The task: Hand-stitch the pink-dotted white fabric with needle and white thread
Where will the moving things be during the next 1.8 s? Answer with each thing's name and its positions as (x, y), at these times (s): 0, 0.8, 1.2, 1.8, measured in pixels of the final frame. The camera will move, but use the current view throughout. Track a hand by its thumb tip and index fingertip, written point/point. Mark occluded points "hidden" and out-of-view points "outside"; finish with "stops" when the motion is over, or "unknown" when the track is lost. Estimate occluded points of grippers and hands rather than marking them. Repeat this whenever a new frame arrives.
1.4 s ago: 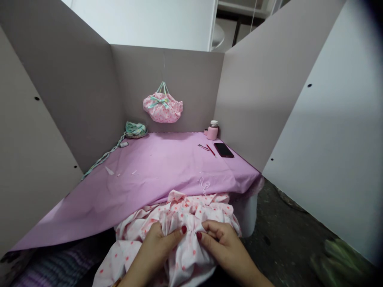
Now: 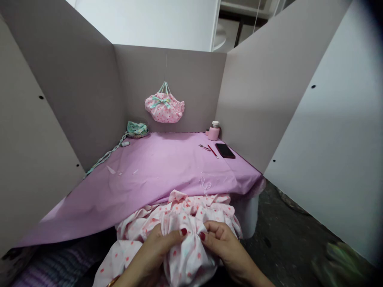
left hand: (189, 232)/(193, 226) (187, 233)/(188, 233) (186, 232)/(187, 236) (190, 232)/(195, 224)
right hand: (199, 236)/(200, 242) (199, 236)/(208, 247) (196, 235)/(207, 249) (198, 237)/(204, 246)

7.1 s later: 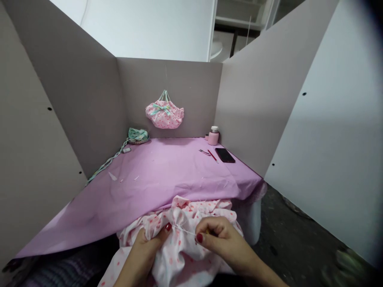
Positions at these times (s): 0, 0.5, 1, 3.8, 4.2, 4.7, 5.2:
needle with white thread: (191, 234) (292, 234) (235, 225) (238, 221) (241, 225) (240, 222) (192, 237)
left hand: (172, 223)/(174, 217) (172, 221)/(173, 218) (171, 221)/(172, 213) (175, 231)/(177, 223) (179, 230)/(180, 226) (180, 231)/(181, 226) (181, 236)/(182, 228)
right hand: (195, 238)/(198, 246) (352, 240)/(317, 265) (237, 236)/(232, 233) (234, 213)/(238, 222) (237, 219)/(241, 229) (241, 219)/(242, 223) (198, 242)/(191, 247)

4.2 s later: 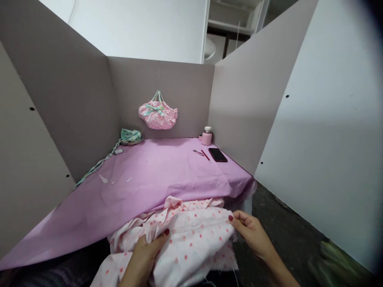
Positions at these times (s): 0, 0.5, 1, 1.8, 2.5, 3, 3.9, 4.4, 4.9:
pink-dotted white fabric: (177, 241) (178, 243) (175, 246) (175, 247) (175, 245) (175, 245) (175, 246) stops
needle with white thread: (232, 222) (231, 220) (184, 237) (184, 241) (183, 244) (184, 248) stops
left hand: (171, 231)/(172, 226) (172, 232)/(173, 227) (173, 237)/(175, 229) (174, 236)/(175, 232) (175, 239)/(176, 231) (175, 243)/(176, 230) (174, 242)/(177, 234) (175, 243)/(177, 235) (178, 245)/(182, 234)
right hand: (228, 217)/(232, 227) (232, 217)/(233, 221) (190, 241)/(182, 247) (192, 244)/(184, 251) (191, 246)/(181, 220) (190, 253)/(178, 239) (186, 248)/(184, 255) (182, 248)/(183, 256) (182, 250)/(183, 255)

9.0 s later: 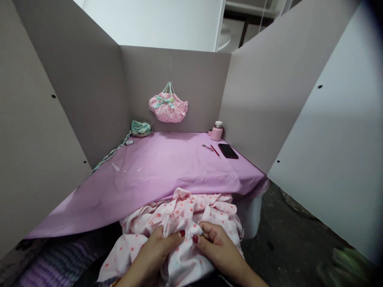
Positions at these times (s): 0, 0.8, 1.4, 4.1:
pink-dotted white fabric: (185, 236) (185, 236) (184, 237) (176, 233)
needle with white thread: (191, 236) (191, 236) (191, 238) (182, 221)
left hand: (187, 233)/(188, 226) (185, 229)/(188, 222) (187, 235)/(190, 226) (174, 217)/(176, 210)
right hand: (192, 236)/(193, 242) (193, 236)/(193, 242) (193, 237)/(195, 245) (185, 225)/(183, 221)

